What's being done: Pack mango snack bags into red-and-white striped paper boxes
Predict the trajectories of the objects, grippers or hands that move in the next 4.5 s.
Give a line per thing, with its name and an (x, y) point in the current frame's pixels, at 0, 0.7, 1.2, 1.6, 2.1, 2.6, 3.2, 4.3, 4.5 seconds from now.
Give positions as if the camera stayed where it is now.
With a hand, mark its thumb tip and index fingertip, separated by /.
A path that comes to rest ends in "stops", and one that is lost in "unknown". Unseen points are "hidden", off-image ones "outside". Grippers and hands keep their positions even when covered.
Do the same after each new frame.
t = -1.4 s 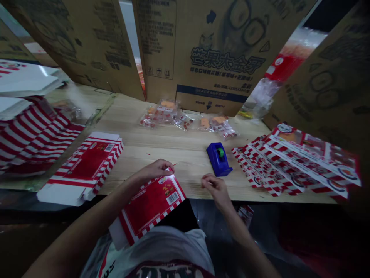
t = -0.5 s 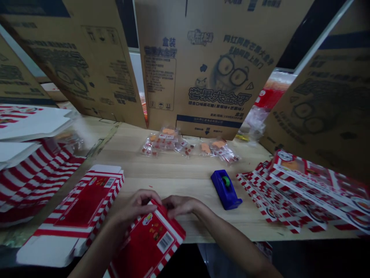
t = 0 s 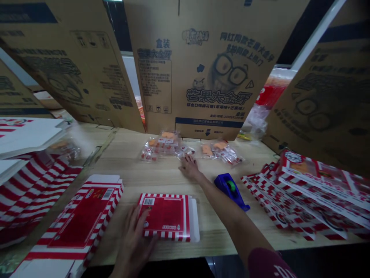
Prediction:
red-and-white striped paper box: (166, 217) (162, 257) (141, 241) (147, 248) (150, 245) (158, 236) outside outside outside
clear mango snack bag: (186, 154) (186, 190) (194, 202) (195, 214) (187, 215) hidden hidden hidden hidden
left hand: (151, 230)/(147, 210) outside/(171, 228) (156, 252)/(143, 217) (161, 262)/(152, 220) (164, 268)/(156, 219) (172, 247)/(148, 216) (170, 274)/(168, 238) (164, 251)/(166, 250) (163, 247)/(164, 249)
right hand: (180, 169)/(182, 159) (184, 175)/(184, 174) (188, 178)/(182, 173) (173, 210)/(167, 215) (197, 198)/(198, 189) (186, 238)/(196, 230) (196, 249)/(194, 236) (187, 249)/(187, 247) (186, 245)/(188, 245)

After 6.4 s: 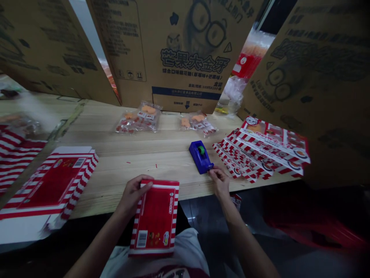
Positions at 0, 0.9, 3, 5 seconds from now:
red-and-white striped paper box: (156, 216) (146, 231) (255, 124) (255, 124)
red-and-white striped paper box: (51, 188) (51, 188) (103, 169) (152, 214)
left hand: (153, 183)/(152, 181) (163, 200)/(166, 197) (110, 185)/(82, 151) (139, 185)/(143, 185)
right hand: (211, 171)/(211, 174) (167, 210)/(163, 203) unknown

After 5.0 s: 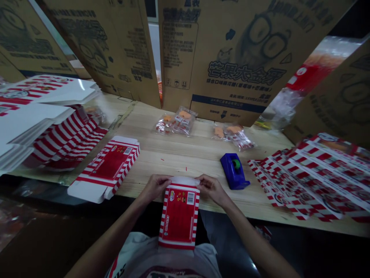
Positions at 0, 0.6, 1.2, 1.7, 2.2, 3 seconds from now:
red-and-white striped paper box: (180, 214) (180, 218) (180, 217) (181, 216) (181, 216) (162, 206)
left hand: (173, 182)/(175, 183) (173, 190)/(175, 191) (176, 188)/(176, 191) (175, 186)/(175, 191) (178, 192)/(179, 186) (174, 177)/(171, 173)
right hand: (196, 187)/(196, 183) (197, 194)/(195, 194) (196, 189)/(197, 191) (197, 189)/(198, 192) (197, 197)/(196, 193) (251, 188)/(250, 190)

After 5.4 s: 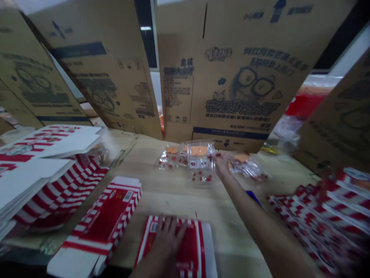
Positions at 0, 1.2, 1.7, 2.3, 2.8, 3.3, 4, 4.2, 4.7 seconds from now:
red-and-white striped paper box: (175, 247) (165, 247) (164, 249) outside outside outside outside stops
left hand: (178, 251)/(184, 222) outside/(174, 224) (178, 268)/(172, 223) (178, 255)/(171, 223) outside/(183, 254) (182, 274)/(179, 249) (177, 264)/(173, 251) (178, 272)/(182, 263) (178, 266)/(177, 266)

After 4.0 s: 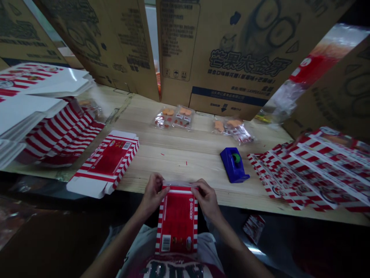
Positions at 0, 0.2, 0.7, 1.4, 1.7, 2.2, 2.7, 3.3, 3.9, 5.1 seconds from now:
red-and-white striped paper box: (177, 219) (178, 220) (178, 218) (178, 218) (180, 219) (182, 221) (184, 221) (185, 224) (184, 227) (322, 152)
left hand: (169, 187)/(167, 180) (169, 190)/(173, 186) (170, 186)/(169, 187) (172, 187)/(171, 190) (171, 187)/(170, 192) (174, 187)/(175, 189) (180, 188)/(177, 188) (182, 191)/(180, 193) (183, 194)/(180, 197) unknown
right hand: (192, 189)/(190, 186) (193, 187)/(190, 190) (190, 185)/(192, 188) (192, 188)/(192, 191) (198, 191)/(196, 184) (244, 171)/(244, 174) (248, 184)/(245, 187) (245, 184)/(244, 186) (190, 202)/(186, 185) outside

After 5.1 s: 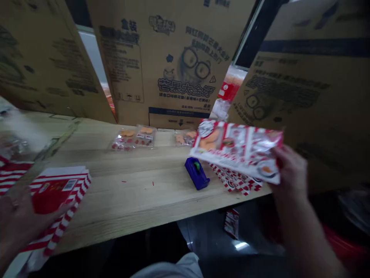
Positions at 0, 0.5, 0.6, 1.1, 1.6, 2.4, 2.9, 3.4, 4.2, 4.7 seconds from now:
red-and-white striped paper box: (238, 150) (244, 142) stops
red-and-white striped paper box: (46, 205) (66, 199) (70, 198) (90, 192) (145, 215) (144, 237) (143, 239) (144, 240) (148, 242) (148, 246)

